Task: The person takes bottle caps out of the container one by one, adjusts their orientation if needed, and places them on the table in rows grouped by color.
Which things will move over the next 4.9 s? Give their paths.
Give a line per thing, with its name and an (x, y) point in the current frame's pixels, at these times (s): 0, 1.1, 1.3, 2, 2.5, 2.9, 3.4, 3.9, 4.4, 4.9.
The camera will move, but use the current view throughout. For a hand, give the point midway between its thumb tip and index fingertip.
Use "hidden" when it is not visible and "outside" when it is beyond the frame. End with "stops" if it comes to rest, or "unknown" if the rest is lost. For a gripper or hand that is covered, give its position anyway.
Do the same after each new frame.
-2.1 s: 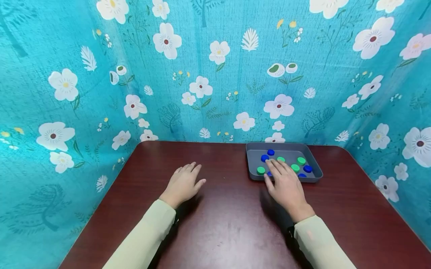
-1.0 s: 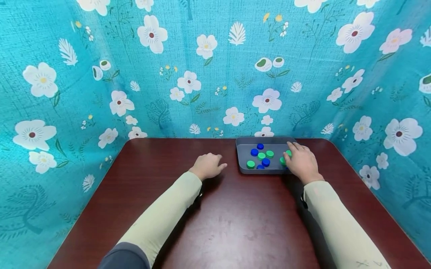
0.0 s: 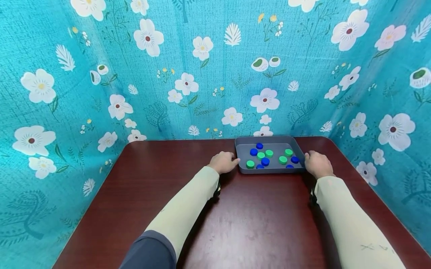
gray rectangular tray: (269, 155) (265, 157) (263, 157) (252, 161) (242, 164) (236, 166) (229, 170) (228, 173) (227, 177) (228, 177)
green bottle cap: (250, 164) (245, 167) (242, 167) (230, 171) (220, 173) (214, 178) (207, 181) (205, 185) (204, 189) (204, 189)
green bottle cap: (261, 155) (257, 158) (254, 158) (243, 162) (234, 164) (227, 168) (221, 171) (219, 175) (218, 178) (218, 178)
left hand: (241, 160) (236, 164) (232, 166) (220, 169) (210, 172) (202, 176) (197, 179) (193, 184) (193, 185) (193, 174)
right hand: (312, 155) (305, 162) (302, 163) (291, 168) (281, 169) (274, 171) (268, 175) (267, 182) (270, 188) (270, 188)

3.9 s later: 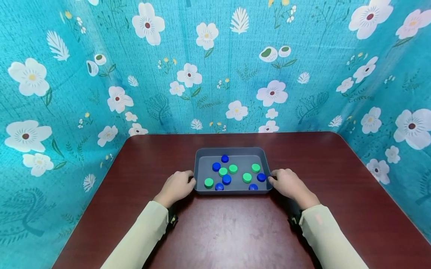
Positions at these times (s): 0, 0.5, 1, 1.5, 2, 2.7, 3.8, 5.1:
left hand: (196, 181) (196, 182) (196, 171) (200, 156) stops
right hand: (274, 180) (277, 187) (277, 187) (277, 185) (277, 185) (276, 185) (228, 168) (205, 185)

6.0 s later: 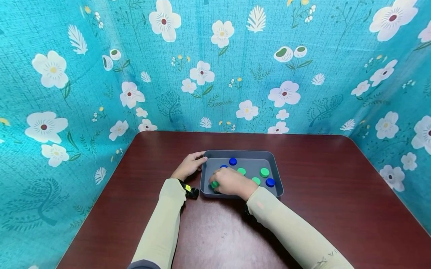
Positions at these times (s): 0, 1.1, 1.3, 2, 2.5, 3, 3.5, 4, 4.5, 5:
green bottle cap: (215, 185) (230, 172) (235, 168) (252, 159) (262, 156) (273, 153) (280, 155) (282, 157) (283, 161) (283, 162)
right hand: (216, 187) (230, 173) (235, 170) (251, 161) (261, 157) (272, 153) (279, 155) (282, 158) (284, 161) (284, 163)

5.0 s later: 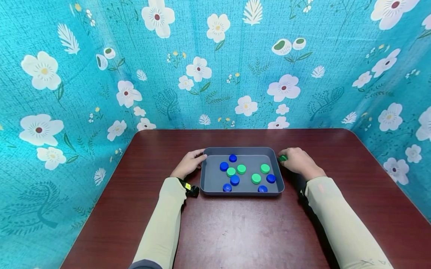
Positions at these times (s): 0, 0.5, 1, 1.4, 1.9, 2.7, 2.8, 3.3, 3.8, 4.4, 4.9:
right hand: (284, 159) (285, 160) (285, 160) (287, 160) (289, 153) (273, 147) (269, 148) (256, 153) (246, 158) (235, 165) (233, 169)

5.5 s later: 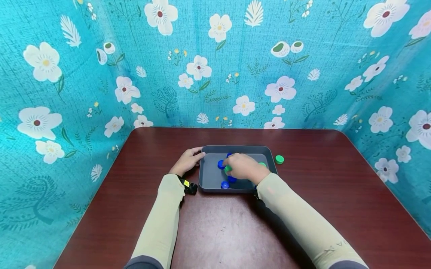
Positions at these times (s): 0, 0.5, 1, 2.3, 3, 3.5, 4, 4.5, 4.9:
green bottle cap: (228, 169) (227, 169) (226, 170) (226, 167) (228, 164) (231, 162) (235, 160) (241, 159) (244, 157)
right hand: (227, 171) (226, 171) (226, 172) (226, 168) (229, 166) (231, 165) (235, 163) (240, 161) (244, 160)

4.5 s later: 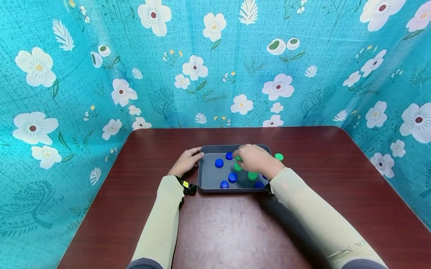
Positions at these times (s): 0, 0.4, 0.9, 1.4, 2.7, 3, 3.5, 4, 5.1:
green bottle cap: (239, 158) (242, 156) (249, 154) (255, 154) (273, 149) (277, 149) (282, 151) (287, 151) (290, 153)
right hand: (238, 161) (242, 159) (249, 157) (255, 156) (273, 150) (278, 151) (283, 152) (288, 153) (291, 154)

